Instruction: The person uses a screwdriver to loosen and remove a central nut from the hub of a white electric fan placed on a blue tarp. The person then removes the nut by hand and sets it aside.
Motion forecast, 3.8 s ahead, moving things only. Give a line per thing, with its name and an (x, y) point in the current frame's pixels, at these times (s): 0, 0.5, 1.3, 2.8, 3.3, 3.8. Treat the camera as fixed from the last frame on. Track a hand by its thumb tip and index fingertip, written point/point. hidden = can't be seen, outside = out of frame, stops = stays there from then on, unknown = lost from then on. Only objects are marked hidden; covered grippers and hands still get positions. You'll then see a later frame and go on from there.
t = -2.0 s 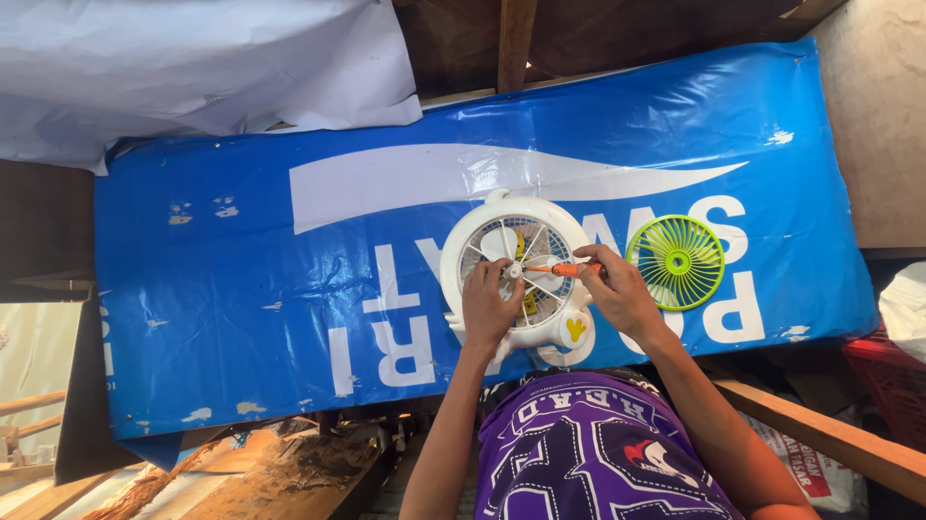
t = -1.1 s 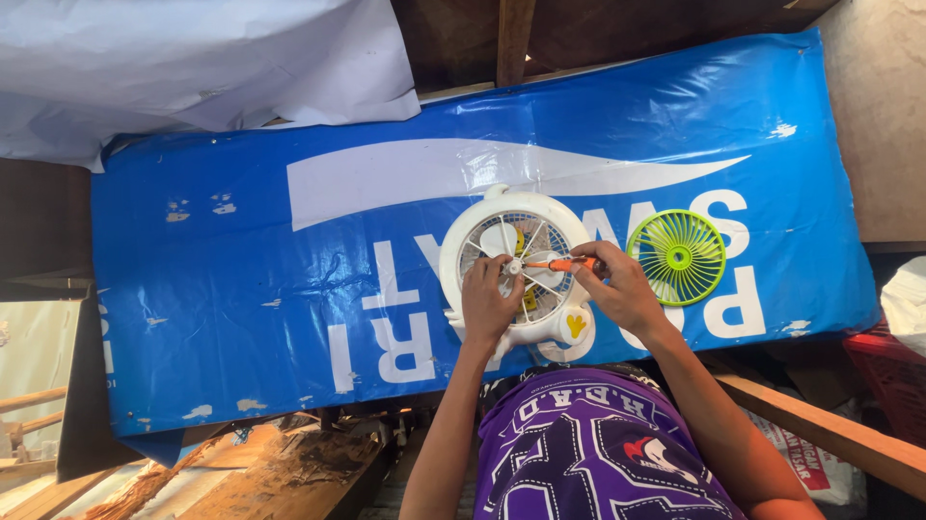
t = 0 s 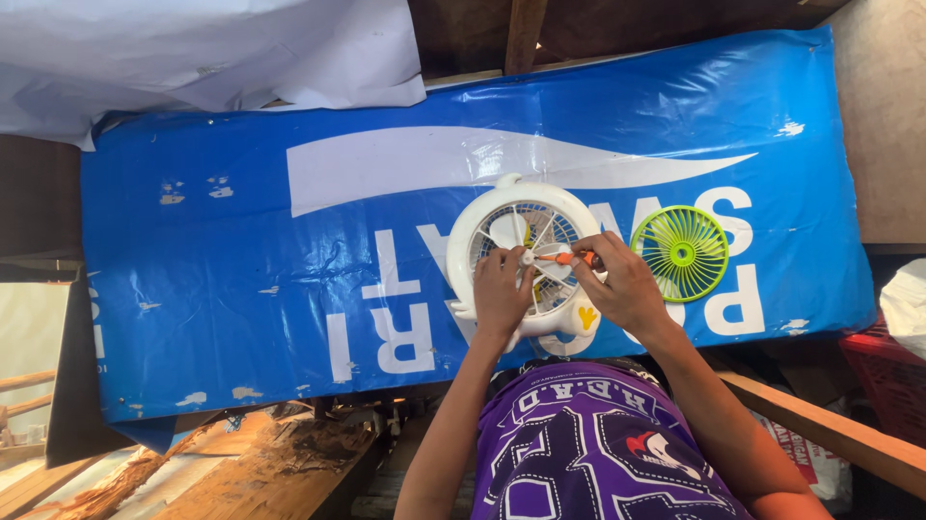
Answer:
right hand: (573, 262)/(575, 249) (573, 262)/(579, 248) (551, 271)/(556, 250) (557, 271)/(559, 258) (553, 273)/(553, 257) (550, 277)/(546, 263)

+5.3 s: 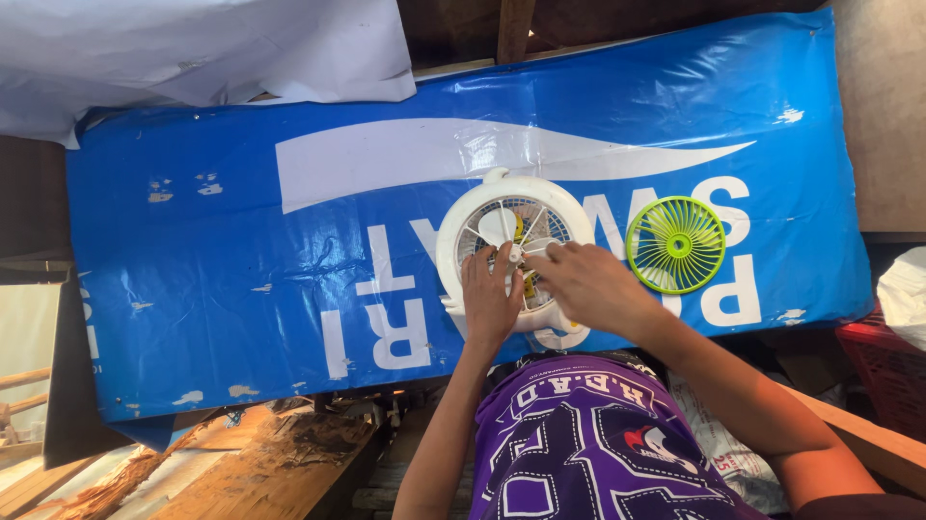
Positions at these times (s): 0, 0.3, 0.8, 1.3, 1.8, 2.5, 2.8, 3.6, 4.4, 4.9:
right hand: (540, 286)/(533, 262) (539, 262)/(550, 244) (552, 272)/(546, 255) (544, 266)/(549, 255) (549, 260)/(555, 243) (545, 271)/(549, 251) (553, 260)/(562, 250) (549, 269)/(551, 247) (554, 257)/(562, 246) (553, 258)/(561, 249)

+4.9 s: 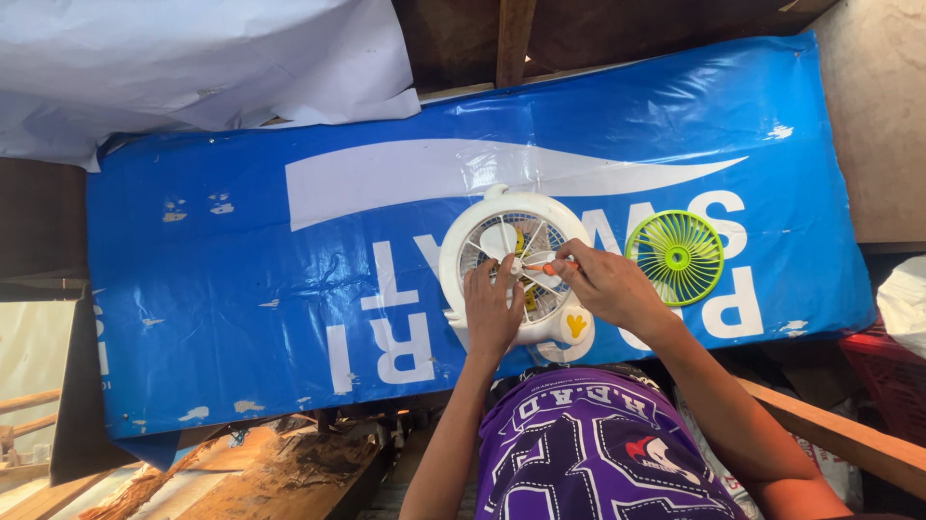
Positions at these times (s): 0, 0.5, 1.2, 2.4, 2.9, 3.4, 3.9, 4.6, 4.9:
right hand: (554, 268)/(562, 260) (562, 266)/(566, 262) (550, 279)/(552, 263) (547, 283)/(549, 267) (535, 272)/(548, 254) (539, 286)/(549, 273) (544, 290)/(553, 275) (551, 282)/(554, 264) (557, 274)/(560, 260)

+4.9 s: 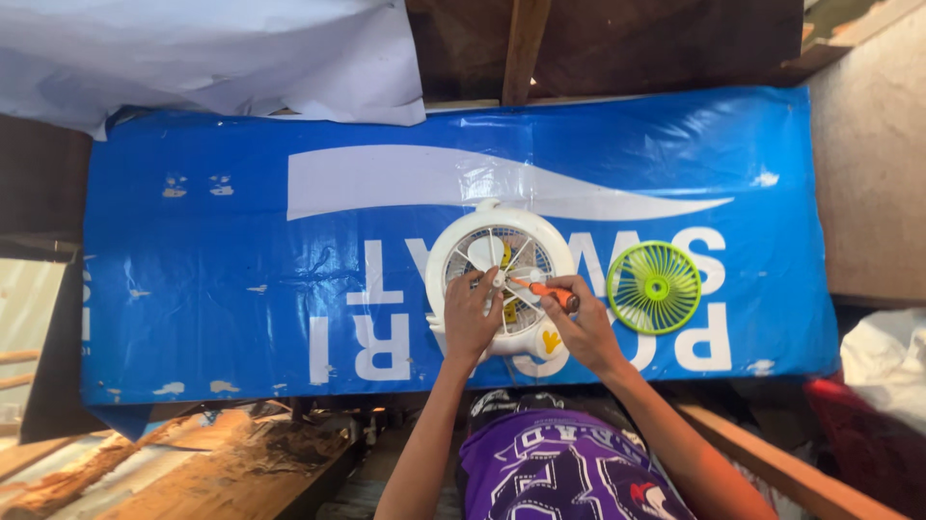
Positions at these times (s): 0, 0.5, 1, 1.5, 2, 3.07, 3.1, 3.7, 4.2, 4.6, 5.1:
orange-handled screwdriver: (546, 292) (538, 291) (536, 288) (529, 284) (530, 297) (525, 296) (525, 295) (532, 286) (527, 293) (529, 302) (528, 291)
right hand: (545, 299)/(549, 285) (533, 300)/(541, 287) (528, 291)/(539, 282) (525, 298)/(530, 274) (524, 307)/(520, 286) (521, 305)/(519, 288) (523, 305)/(519, 288) (522, 293)/(533, 279) (519, 303)/(527, 285) (519, 310)/(520, 294) (524, 301)/(527, 283)

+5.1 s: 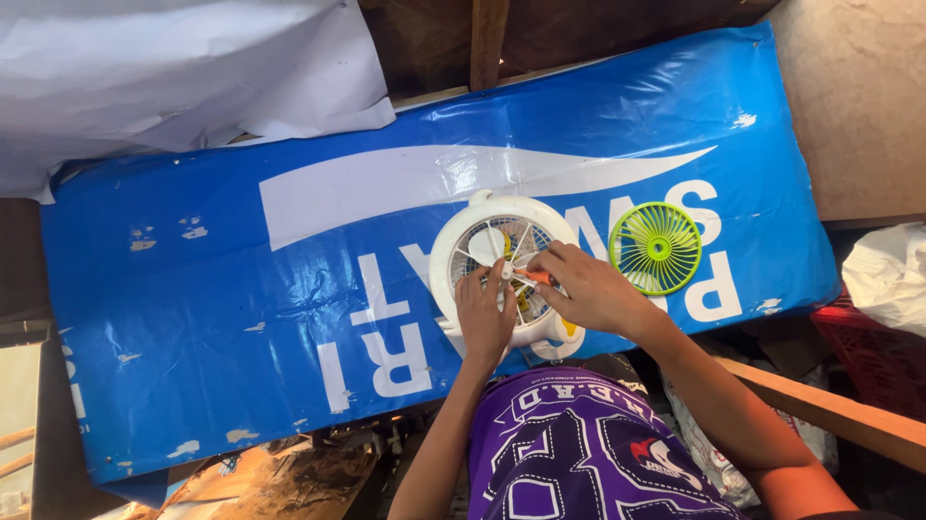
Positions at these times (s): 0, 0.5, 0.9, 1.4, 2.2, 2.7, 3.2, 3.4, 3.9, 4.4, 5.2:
right hand: (537, 287)/(535, 268) (539, 274)/(545, 253) (543, 275)/(544, 253) (543, 268)/(548, 251) (548, 266)/(551, 254) (542, 272)/(545, 253) (537, 284)/(539, 265) (544, 273)/(550, 261) stops

